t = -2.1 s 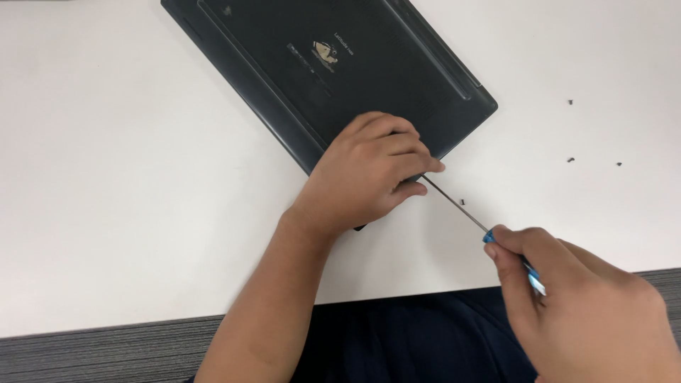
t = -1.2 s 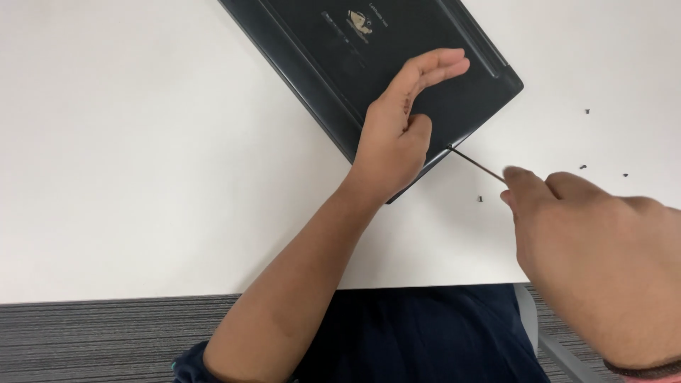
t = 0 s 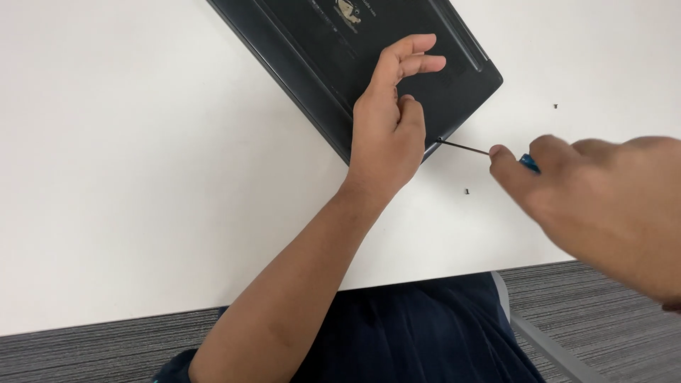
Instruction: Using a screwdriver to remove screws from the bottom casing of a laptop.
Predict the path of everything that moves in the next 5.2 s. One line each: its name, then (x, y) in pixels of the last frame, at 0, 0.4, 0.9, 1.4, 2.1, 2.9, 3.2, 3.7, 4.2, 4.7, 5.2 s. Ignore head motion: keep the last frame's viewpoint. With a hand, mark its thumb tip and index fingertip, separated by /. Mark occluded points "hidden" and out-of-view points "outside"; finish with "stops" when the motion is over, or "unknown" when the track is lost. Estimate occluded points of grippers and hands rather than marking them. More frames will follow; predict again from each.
blue-handled screwdriver: (509, 157) (493, 160) (488, 141) (505, 142) (569, 93) (544, 125) (543, 131) (548, 124) (502, 131) (497, 134) (499, 122)
left hand: (404, 104)/(427, 41) (408, 103)/(428, 41) (404, 106)/(425, 44) (405, 104)/(431, 44) (409, 89)/(442, 48) (415, 80)/(454, 46) (414, 81)/(454, 49) (416, 79)/(456, 47) (420, 80)/(459, 51) (424, 83)/(463, 54) (512, 131)/(516, 107)
right hand: (532, 179)/(510, 153) (502, 181)/(513, 159) (534, 158)/(529, 148) (511, 154)/(527, 143) (572, 125)/(563, 103) (565, 139)/(560, 131) (560, 136)/(565, 131) (565, 146)/(564, 133) (568, 141)/(586, 139) (596, 133)/(598, 128) (613, 128)/(612, 111)

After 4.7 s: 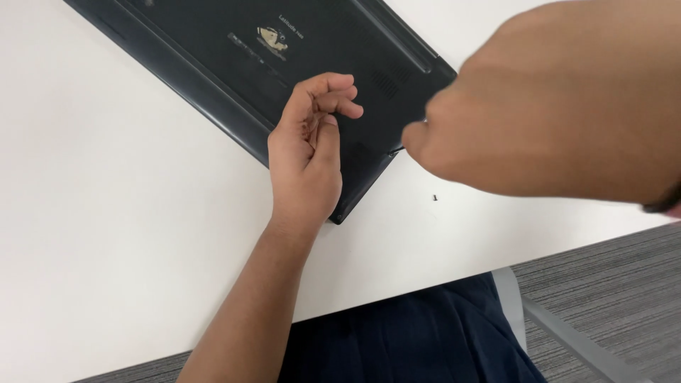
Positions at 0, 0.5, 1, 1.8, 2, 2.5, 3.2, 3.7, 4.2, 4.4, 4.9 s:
blue-handled screwdriver: (404, 149) (412, 134) (419, 121) (444, 136) (480, 127) (453, 124) (439, 136) (462, 125) (450, 126) (432, 121) (432, 114)
left hand: (326, 114)/(350, 81) (424, 141)/(423, 116) (416, 134)/(421, 121) (379, 98)/(406, 73) (375, 95)/(403, 74) (380, 94)/(406, 75) (379, 90)/(406, 72) (380, 92)/(409, 74) (432, 141)/(432, 123) (426, 136)/(428, 122) (422, 134)/(426, 120)
right hand: (499, 130)/(499, 125) (503, 126)/(497, 109) (499, 96)/(472, 85) (484, 125)/(472, 110) (488, 148)/(532, 118) (474, 115)/(515, 113) (520, 116)/(515, 108) (487, 115)/(495, 121) (499, 123)/(522, 110) (464, 136)/(459, 108) (489, 96)/(479, 97)

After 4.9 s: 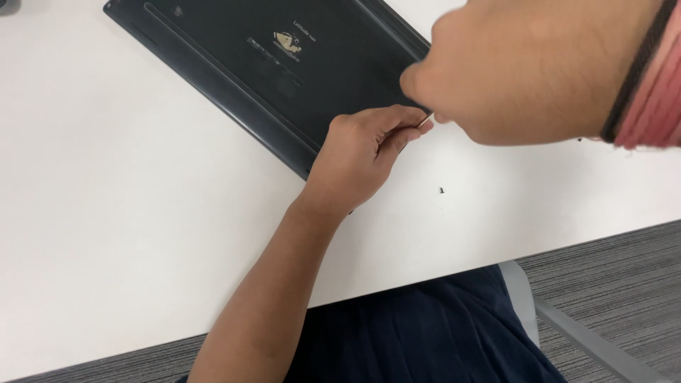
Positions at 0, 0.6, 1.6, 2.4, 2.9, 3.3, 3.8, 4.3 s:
blue-handled screwdriver: (432, 115) (433, 129) (488, 139) (485, 181) (472, 180) (472, 185) (480, 185) (472, 175)
left hand: (419, 132)/(422, 119) (419, 138)/(422, 126) (363, 106)/(389, 74) (390, 170)/(391, 151) (391, 166)/(384, 147) (394, 166)/(387, 150) (391, 164)/(383, 149) (388, 164)/(379, 149)
right hand: (485, 96)/(476, 97) (483, 124)/(457, 110) (496, 132)/(502, 156) (495, 191)/(488, 188) (482, 191)/(477, 187) (479, 199)/(487, 183) (491, 201)/(497, 174) (480, 191)/(488, 166)

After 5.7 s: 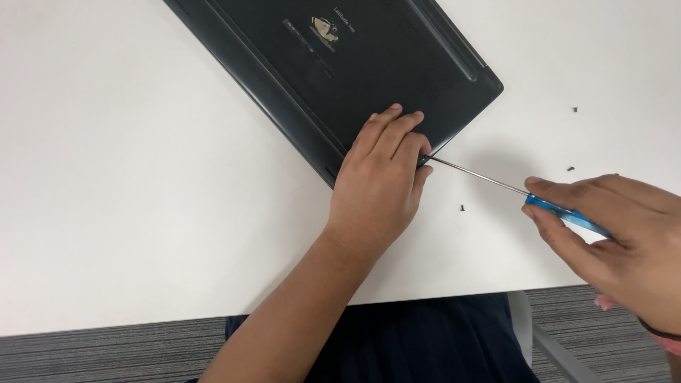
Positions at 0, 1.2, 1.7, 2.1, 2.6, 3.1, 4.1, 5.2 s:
blue-handled screwdriver: (524, 193) (502, 145) (515, 137) (516, 132) (502, 151) (497, 163) (583, 181) (553, 156)
black laptop with a worn sticker: (327, 35) (327, 35) (327, 35) (327, 35) (327, 35) (327, 35) outside outside
left hand: (427, 168)/(423, 152) (485, 159)/(487, 136) (493, 156)/(504, 138) (490, 155)/(503, 135) (485, 159)/(493, 149) (482, 168)/(498, 155) (455, 184)/(460, 100) (378, 207)/(414, 177)
right hand: (526, 215)/(540, 189) (510, 131)/(541, 135) (566, 149)/(509, 126) (532, 155)/(537, 120) (541, 167)/(528, 140) (524, 176)/(573, 185) (607, 184)/(556, 203) (560, 167)/(527, 172)

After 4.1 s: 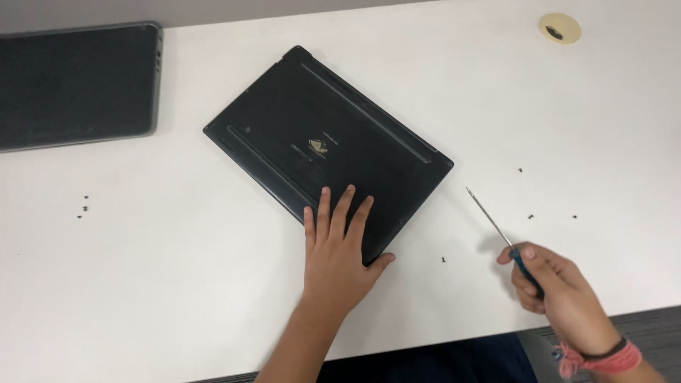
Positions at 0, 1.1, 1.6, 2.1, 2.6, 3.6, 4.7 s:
blue-handled screwdriver: (508, 243) (475, 228) (446, 252) (457, 185) (381, 298) (519, 174) (496, 231)
black laptop with a worn sticker: (323, 147) (307, 162) (303, 164) (295, 169) (336, 160) (339, 155) (352, 210)
left hand: (392, 262)/(371, 204) (342, 291)/(363, 262) (352, 246)/(309, 204) (330, 221)/(261, 185) (316, 211)/(290, 122) (334, 175)/(319, 88) (379, 278)/(367, 244)
right hand: (523, 241)/(499, 265) (479, 234)/(465, 244) (441, 273)/(453, 274) (449, 207)/(437, 215) (390, 309)/(384, 319) (500, 195)/(508, 198) (481, 256)/(487, 257)

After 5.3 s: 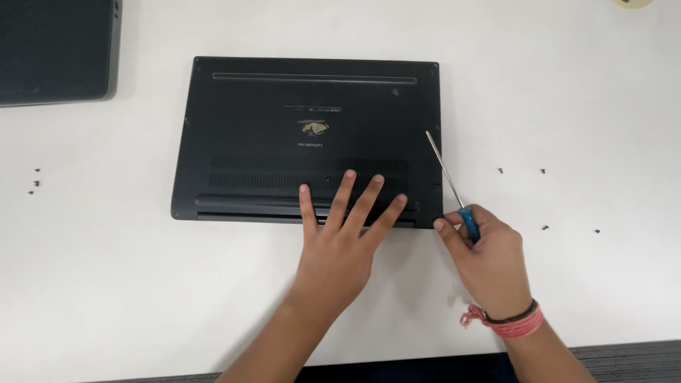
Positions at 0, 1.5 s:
right hand: (441, 223)/(451, 229) (466, 218)/(467, 210)

